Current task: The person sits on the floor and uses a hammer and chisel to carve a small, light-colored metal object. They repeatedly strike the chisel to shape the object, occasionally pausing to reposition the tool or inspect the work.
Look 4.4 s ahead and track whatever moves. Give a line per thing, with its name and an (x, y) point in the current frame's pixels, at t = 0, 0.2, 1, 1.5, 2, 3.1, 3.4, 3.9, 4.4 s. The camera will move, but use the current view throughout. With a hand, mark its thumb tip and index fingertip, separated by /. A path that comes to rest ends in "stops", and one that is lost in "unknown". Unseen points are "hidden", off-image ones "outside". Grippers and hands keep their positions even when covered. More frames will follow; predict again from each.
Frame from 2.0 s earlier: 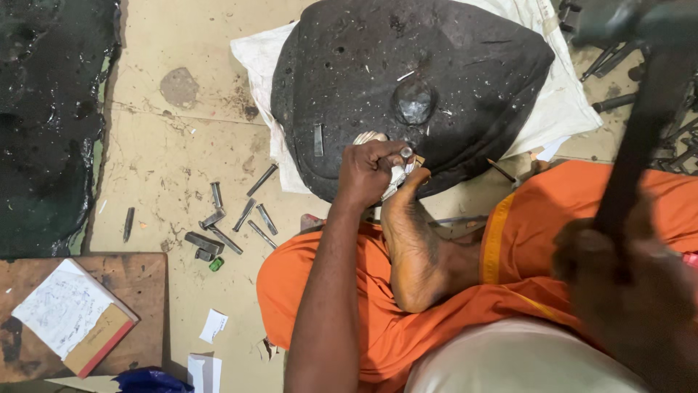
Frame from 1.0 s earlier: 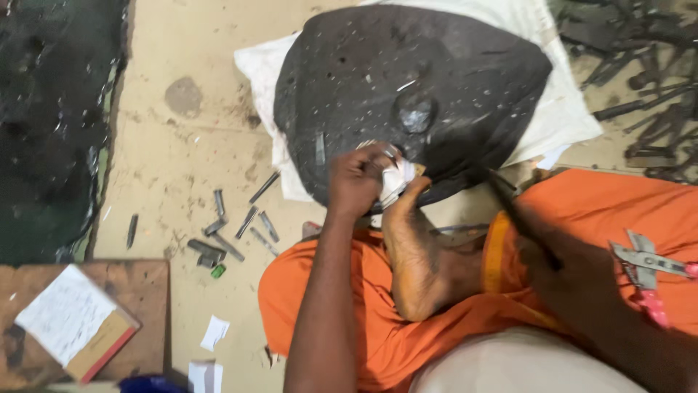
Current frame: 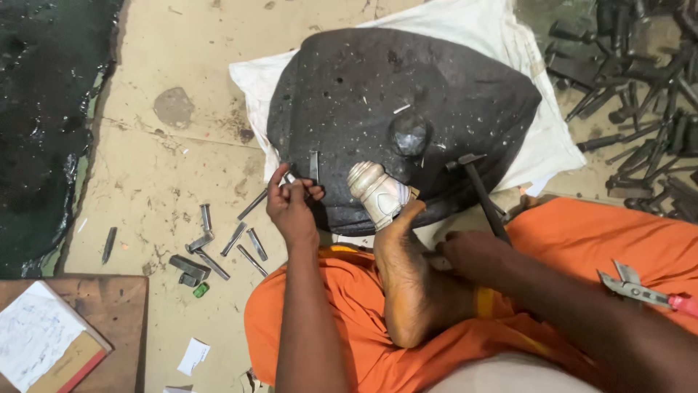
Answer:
small steel chisel: (289, 178) (266, 193) (309, 178) (312, 180) (309, 174) (308, 174) stops
short pencil: hidden hidden hidden (474, 152) (443, 177) (434, 180) (432, 179) (431, 188) (434, 193)
left hand: (297, 182)/(287, 166) (275, 191)/(256, 177) (319, 168)/(311, 161) (323, 174)/(317, 167) (319, 171)/(315, 164) (318, 171)/(316, 162) (317, 170)/(315, 163) (316, 172)/(313, 164) (314, 175)/(311, 166)
right hand: (450, 268)/(441, 254) (432, 261)/(440, 253) (531, 174)/(530, 137) (483, 156)/(468, 148) (437, 186)/(431, 178) (429, 194)/(420, 181) (427, 191)/(419, 177) (429, 197)/(420, 187) (431, 202)/(421, 190)

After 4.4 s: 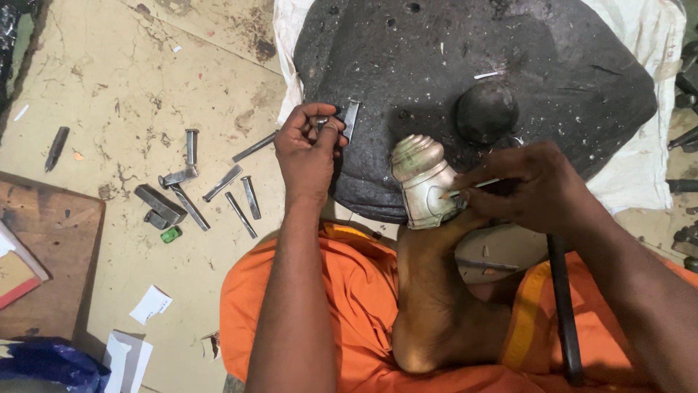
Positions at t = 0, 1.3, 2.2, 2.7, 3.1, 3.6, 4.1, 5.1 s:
small steel chisel: (321, 121) (316, 123) (339, 106) (342, 102) stops
short pencil: (473, 187) (476, 195) (503, 192) (510, 185) (514, 190) (517, 187) (513, 186) (511, 180)
left hand: (334, 123)/(334, 111) (329, 124)/(328, 109) (349, 105)/(351, 92) (353, 100)/(355, 86) stops
right hand: (467, 196)/(460, 179) (465, 208)/(459, 190) (490, 197)/(486, 180) (496, 193)/(493, 175) (494, 206)/(491, 185) (504, 199)/(495, 184) (501, 194)/(495, 180) (499, 189)/(494, 175)

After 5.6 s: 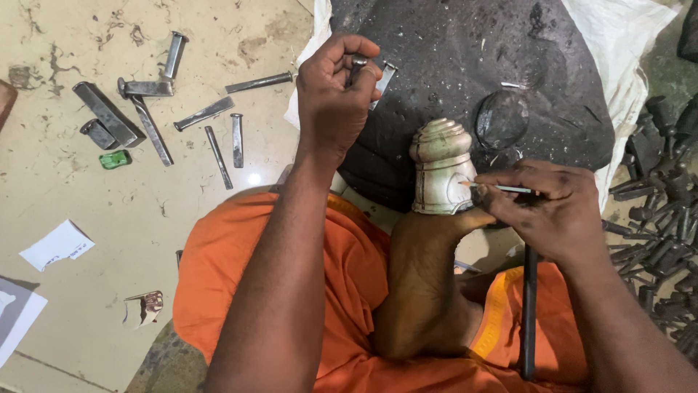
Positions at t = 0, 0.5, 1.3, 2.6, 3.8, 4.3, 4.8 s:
black-handled hammer: (530, 278) (530, 278) (530, 278) (530, 278) (530, 278) (520, 267) (585, 258)
small steel chisel: (358, 64) (356, 66) (357, 66) (356, 66) (284, 141) stops
small steel chisel: (237, 141) (237, 141) (237, 141) (237, 141) hidden (257, 120) (392, 124)
short pencil: (498, 187) (504, 180) (506, 179) (510, 189) (408, 360) stops
left hand: (370, 65)/(377, 52) (366, 67)/(374, 54) (367, 69)/(372, 54) (364, 68)/(369, 54) (225, 83)/(215, 82) (259, 86)/(250, 87) (393, 119)/(396, 108)
right hand: (486, 191)/(483, 177) (495, 190)/(483, 176) (496, 192)/(483, 176) (499, 205)/(482, 195) (465, 272)/(471, 244) (470, 216)/(468, 209) (517, 266)/(513, 239)

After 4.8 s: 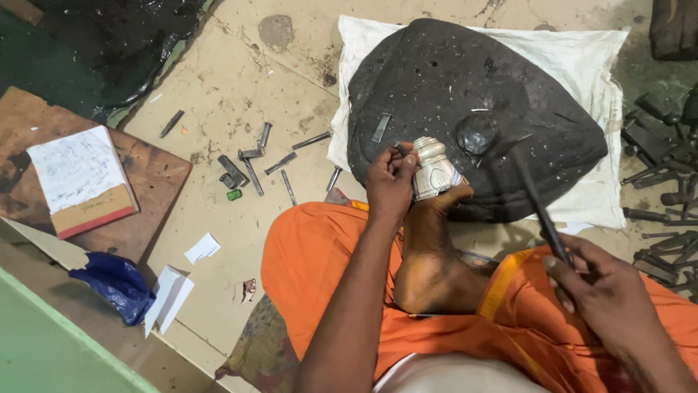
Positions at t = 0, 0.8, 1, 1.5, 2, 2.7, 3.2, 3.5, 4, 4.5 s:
black-handled hammer: (539, 207) (516, 191) (506, 186) (487, 187) (493, 177) (502, 178) (490, 183) (486, 192) (513, 182) (499, 194)
small steel chisel: (399, 152) (425, 157) (426, 157) (428, 156) (429, 155) (433, 157) (432, 161) (434, 163) stops
left hand: (412, 156)/(413, 148) (431, 162)/(433, 156) (430, 162)/(433, 155) (431, 163)/(434, 152) (435, 161)/(437, 154) (433, 162)/(436, 150) (432, 167)/(434, 152) (458, 173)/(440, 160) (457, 170)/(439, 158) (466, 179)/(439, 164)
right hand: (549, 262)/(545, 241) (560, 250)/(556, 204) (552, 243)/(547, 195) (542, 252)/(524, 194) (559, 237)/(541, 184) (560, 250)/(546, 224) (573, 251)/(559, 223) (571, 263)/(548, 218) (579, 261)/(571, 236) (580, 265)/(566, 234)

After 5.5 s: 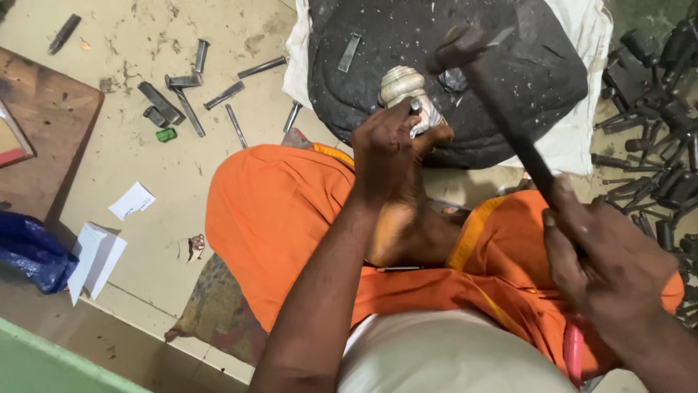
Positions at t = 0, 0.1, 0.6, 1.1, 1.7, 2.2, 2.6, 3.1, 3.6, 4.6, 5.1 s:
black-handled hammer: (515, 136) (498, 153) (518, 149) (497, 159) (525, 189) (527, 196) (548, 175) (548, 154) (562, 146) (495, 158) (495, 157)
small steel chisel: (414, 108) (414, 107) (416, 110) (417, 113) (314, 97) (411, 90) (432, 98) (410, 102) (405, 106) (415, 110) (414, 114)
left hand: (449, 130)/(414, 105) (454, 130)/(420, 115) (445, 128)/(415, 108) (447, 128)/(420, 119) (319, 94)/(313, 82) (410, 99)/(421, 89) (430, 105)/(436, 92) (414, 110)/(421, 95) (407, 108)/(414, 99) (415, 112)/(418, 109) (410, 118)/(418, 105)
right hand: (549, 217)/(549, 179) (541, 228)/(533, 191) (547, 225)/(550, 191) (535, 231)/(536, 205) (525, 250)/(546, 216) (525, 269)/(548, 235) (551, 251)/(572, 213) (562, 229)/(578, 192) (578, 235)/(593, 189) (545, 240)/(530, 187) (536, 233)/(532, 187)

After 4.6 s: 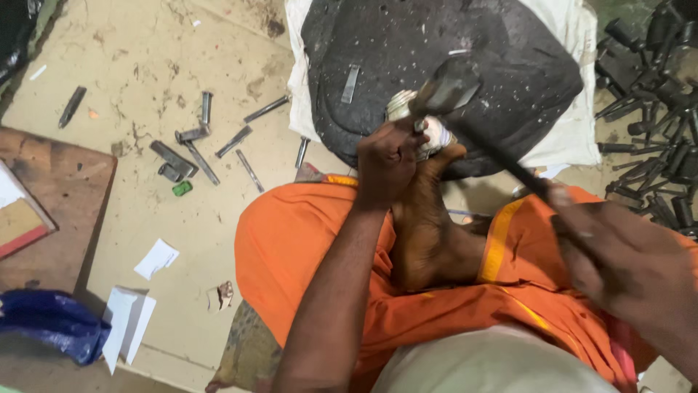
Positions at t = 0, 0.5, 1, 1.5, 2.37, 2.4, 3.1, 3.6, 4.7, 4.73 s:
black-handled hammer: (507, 164) (507, 163) (563, 164) (532, 152) (618, 132) (593, 134) (534, 168) (592, 159) (549, 191) (567, 183)
small steel chisel: (420, 128) (420, 132) (427, 114) (419, 117) (427, 119) (428, 120) (437, 121) (444, 122) (453, 130) (454, 129)
left hand: (421, 130)/(423, 126) (417, 136)/(422, 123) (421, 114)/(430, 110) (407, 125)/(424, 106) (414, 129)/(428, 113) (415, 129)/(428, 113) (428, 124)/(443, 113) (437, 128)/(450, 113) (454, 142)/(456, 122) (454, 141)/(457, 122)
right hand: (571, 237)/(548, 188) (562, 232)/(552, 188) (580, 233)/(592, 194) (561, 218)/(569, 171) (585, 210)/(590, 174) (582, 212)/(584, 181) (551, 229)/(560, 187) (580, 237)/(592, 193) (572, 252)/(585, 224) (573, 251)/(586, 223)

